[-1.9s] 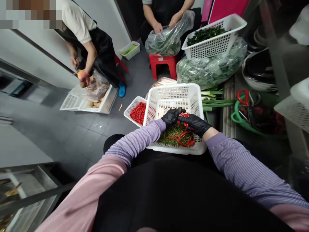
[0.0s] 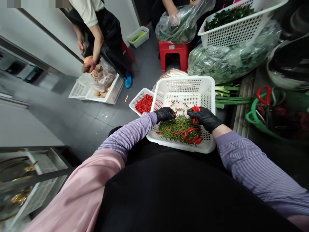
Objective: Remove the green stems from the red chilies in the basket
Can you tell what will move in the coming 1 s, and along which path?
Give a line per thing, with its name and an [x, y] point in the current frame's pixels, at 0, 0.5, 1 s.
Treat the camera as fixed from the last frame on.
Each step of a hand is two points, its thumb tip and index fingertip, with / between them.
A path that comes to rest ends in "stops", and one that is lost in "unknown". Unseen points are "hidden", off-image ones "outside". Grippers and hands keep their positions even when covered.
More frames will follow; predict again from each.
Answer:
left hand: [175, 117]/[174, 118] [186, 125]/[184, 128] [183, 130]/[183, 122]
right hand: [186, 112]/[190, 113] [180, 118]/[187, 120] unknown

